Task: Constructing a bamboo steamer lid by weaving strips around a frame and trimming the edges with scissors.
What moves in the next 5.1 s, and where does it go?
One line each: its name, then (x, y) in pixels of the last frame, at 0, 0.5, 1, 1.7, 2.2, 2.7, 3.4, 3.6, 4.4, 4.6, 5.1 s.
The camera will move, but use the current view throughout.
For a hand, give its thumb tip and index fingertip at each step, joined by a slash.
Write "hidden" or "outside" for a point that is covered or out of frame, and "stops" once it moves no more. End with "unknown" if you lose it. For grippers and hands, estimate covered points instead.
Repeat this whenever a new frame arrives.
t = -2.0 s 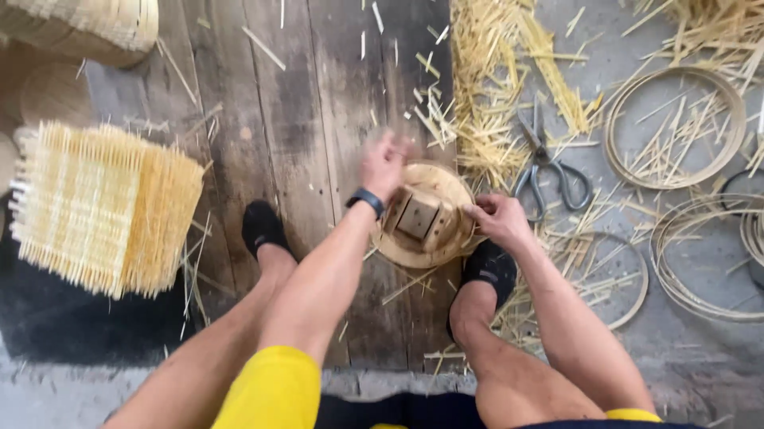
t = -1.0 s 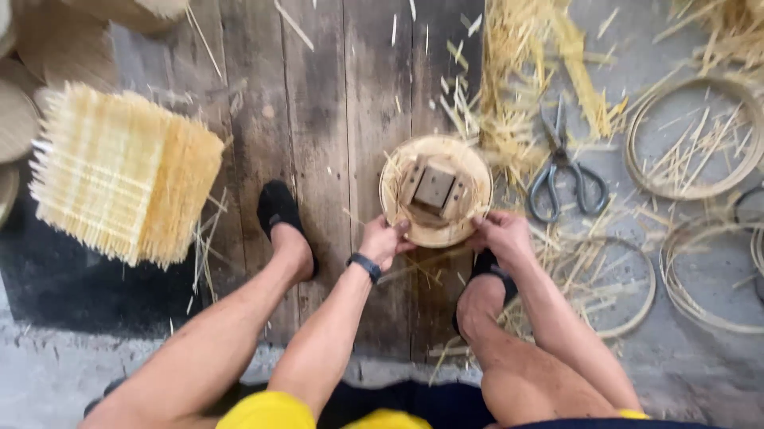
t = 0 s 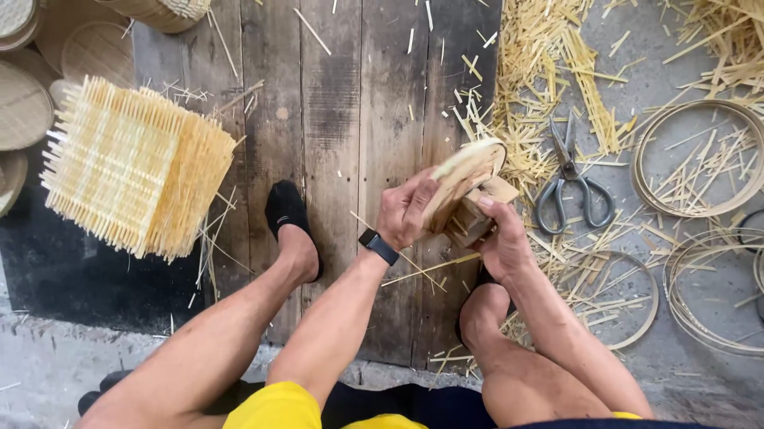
round wooden mold with block handle: (475, 203) (543, 207) (503, 210) (431, 179) (433, 170) hidden hidden hidden hidden hidden hidden
round woven bamboo lid: (460, 179) (409, 191) hidden hidden hidden hidden hidden hidden hidden hidden hidden
woven bamboo mat: (112, 164) (112, 164) (112, 164) (92, 154) (58, 141) (438, 180) (432, 166) (445, 172) stops
thin bamboo hoop: (698, 158) (698, 158) (698, 158) (698, 158) (698, 158) (698, 158) (698, 158) (732, 130) (744, 199) (763, 220) outside
left hand: (427, 184)/(434, 168) (375, 219)/(378, 224) (425, 141)/(428, 144) (192, 171)/(150, 149) (120, 155)/(121, 156) (412, 243)/(411, 240) (375, 172)/(367, 160) (358, 165)/(337, 155) (376, 163)/(356, 142) (381, 164)/(365, 145) (516, 184)/(522, 160)
right hand: (488, 200)/(473, 189) (588, 222)/(559, 189) (546, 227)/(524, 192) (482, 204)/(471, 198) (491, 199)/(480, 201) (505, 185)/(500, 177) (565, 165)/(582, 160) (662, 184)/(698, 168) (707, 230)/(726, 218) (726, 269)/(754, 261) (679, 267)/(668, 253)

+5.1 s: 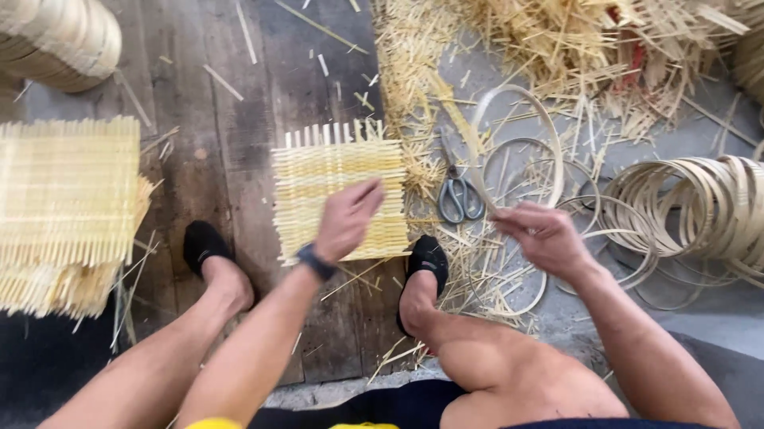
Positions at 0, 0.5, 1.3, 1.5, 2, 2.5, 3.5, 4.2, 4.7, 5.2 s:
woven bamboo mat: (340, 194) (340, 194) (340, 194) (340, 194) (340, 194) (340, 194) (340, 194) (323, 199) (335, 193) (329, 215)
thin bamboo hoop: (516, 153) (369, 225) (326, 244) (307, 165) (293, 163) (315, 205) (327, 209) (317, 218) (324, 197) (323, 212)
left hand: (382, 194)/(384, 178) (327, 143)/(368, 166) (310, 143)/(332, 197) (246, 143)/(273, 151) (249, 146)/(270, 160) (286, 207)/(280, 202) (294, 211)/(286, 209) (298, 179)/(282, 161) (306, 155)/(318, 154) (317, 156)/(314, 171)
right hand: (498, 229)/(490, 222) (400, 200)/(396, 145) (347, 171)/(351, 146) (430, 128)/(403, 146) (394, 149)/(389, 144) (380, 191)/(385, 180) (385, 189)/(393, 186) (330, 239)/(338, 185) (308, 260)/(306, 216) (343, 160)/(345, 176)

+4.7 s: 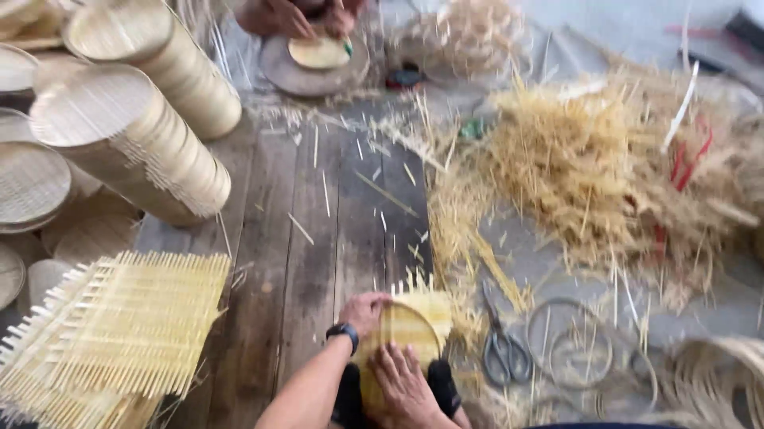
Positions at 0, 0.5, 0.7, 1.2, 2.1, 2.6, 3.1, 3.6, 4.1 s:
round wooden mold with block handle: hidden hidden hidden (388, 306) (402, 351) (401, 355) (405, 357) (401, 356) (401, 362)
woven bamboo mat: (406, 340) (395, 352) (406, 355) (431, 314) (423, 316) (426, 323) (435, 325) stops
thin bamboo hoop: (402, 346) (396, 362) (404, 363) hidden hidden hidden hidden hidden hidden
large metal scissors: (501, 341) (501, 341) (501, 341) (501, 341) (493, 358) (465, 352) (471, 345) (466, 338) (462, 342)
left hand: (380, 299)/(390, 299) (389, 301)/(383, 314) (391, 301)/(389, 315) (388, 338)/(383, 337) (406, 384)/(398, 322) (414, 386)/(408, 331) (408, 391)/(421, 340) (426, 372)/(396, 326) (423, 386)/(420, 343)
right hand: (369, 406)/(373, 358) (410, 307)/(410, 321) (427, 311)/(422, 310) (529, 367)/(525, 361) (481, 381)/(504, 383) (475, 372)/(488, 366) (476, 371)/(491, 363) (464, 365)/(484, 352) (459, 369)/(482, 357)

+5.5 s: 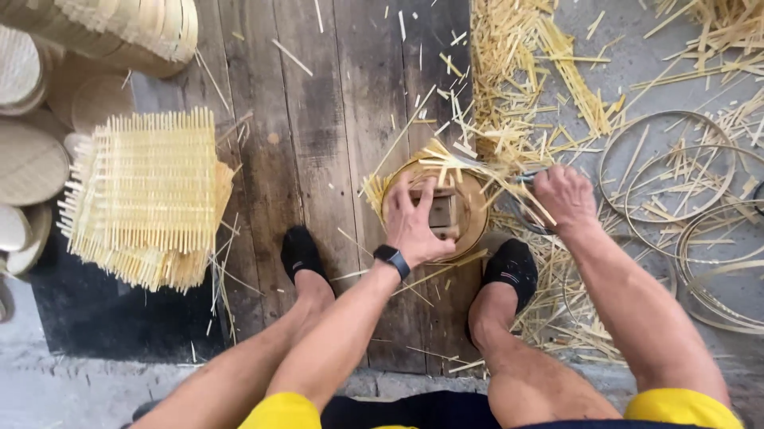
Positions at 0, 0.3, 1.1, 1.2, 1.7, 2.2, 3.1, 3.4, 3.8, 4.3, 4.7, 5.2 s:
round wooden mold with block handle: (437, 210) (437, 204) (425, 201) (425, 202) (427, 202) (425, 206) (407, 196) (410, 202) (433, 221) (434, 218) (442, 208) (445, 208)
woven bamboo mat: (433, 206) (435, 203) (425, 201) (425, 202) (427, 202) (425, 206) (407, 196) (410, 202) (435, 218) (435, 214) (441, 205) (445, 208)
large metal scissors: (525, 188) (508, 184) (496, 171) (503, 182) (511, 181) (504, 166) (579, 199) (598, 136) (539, 178) stops
left hand: (450, 241)/(431, 176) (455, 238)/(446, 172) (458, 224)/(437, 166) (455, 224)/(438, 167) (440, 239)/(455, 188) (427, 244)/(457, 204) (441, 219)/(413, 165) (413, 195)/(390, 154) (442, 159)/(437, 159) (416, 149)/(415, 144) (396, 192)/(389, 187) (414, 240)/(416, 230)
right hand: (532, 197)/(549, 178) (532, 189)/(543, 172) (533, 191)/(538, 170) (518, 183)/(534, 168) (535, 189)/(545, 186) (534, 191)/(550, 183) (570, 210)/(587, 201) (575, 145)/(613, 156) (487, 207)/(493, 201) (484, 213)/(485, 215) (485, 221)/(485, 221) (479, 229)/(476, 230)

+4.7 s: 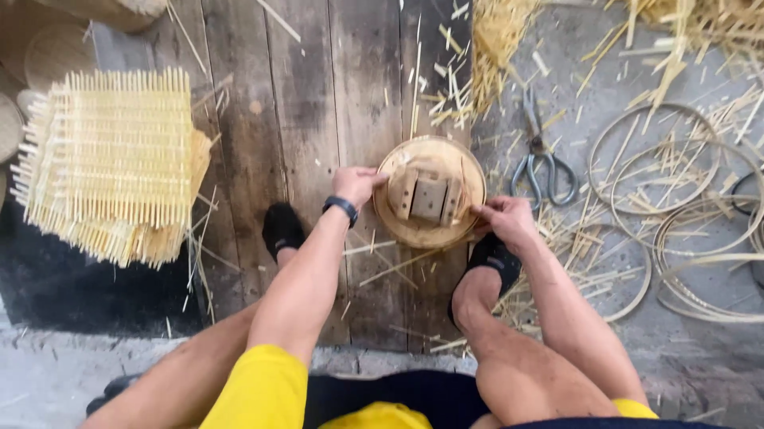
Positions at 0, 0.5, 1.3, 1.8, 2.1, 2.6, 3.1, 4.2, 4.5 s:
round wooden mold with block handle: (430, 194) (434, 195) (417, 217) (413, 222) (432, 216) (547, 211) (459, 218) hidden hidden
woven bamboo mat: (430, 192) (434, 195) (413, 210) (410, 215) (385, 204) (370, 124) hidden hidden hidden
woven bamboo mat: (125, 148) (125, 148) (125, 148) (125, 148) (125, 148) (125, 148) (125, 148) (402, 169) (400, 166)
left hand: (385, 177)/(377, 172) (401, 226)/(403, 217) (391, 172)/(407, 178) (368, 183)/(374, 187) (333, 184)/(350, 184) (356, 174)/(362, 169) (437, 174)/(453, 190) (398, 243)/(404, 212) (350, 167)/(335, 158)
right hand: (473, 208)/(472, 209) (467, 216)/(464, 217) (415, 251)/(446, 173) (406, 249)/(421, 193) (429, 252)/(456, 181) (533, 243)/(596, 187) (494, 231)/(487, 176) (464, 174)/(466, 167) (455, 176)/(463, 167)

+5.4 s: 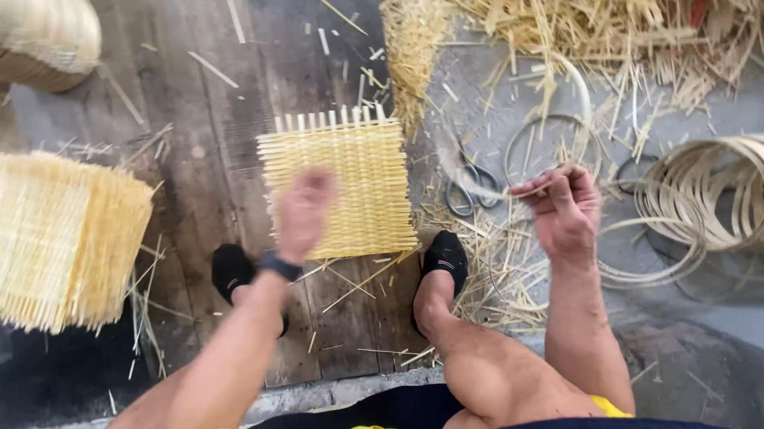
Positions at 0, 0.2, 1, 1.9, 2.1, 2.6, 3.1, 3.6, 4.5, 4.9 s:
woven bamboo mat: (339, 185) (339, 185) (339, 185) (339, 185) (339, 185) (354, 191) (348, 193) (345, 199) stops
thin bamboo hoop: (516, 125) (431, 127) (386, 242) (319, 199) (336, 202) (350, 201) (347, 202) (339, 204) (345, 204) (350, 213)
left hand: (331, 189)/(331, 179) (370, 191)/(389, 174) (300, 193)/(281, 155) (279, 185)/(276, 179) (292, 197)/(275, 188) (310, 209)/(304, 201) (308, 210)/(301, 203) (300, 206)/(297, 190) (308, 209)/(302, 198) (313, 217)/(308, 208)
right hand: (561, 181)/(556, 178) (509, 194)/(500, 186) (500, 121)/(468, 143) (401, 174)/(407, 172) (401, 180)/(419, 172) (414, 175)/(423, 178) (409, 178)/(422, 171) (404, 180)/(407, 177) (406, 181)/(409, 174) (409, 190)/(415, 180)

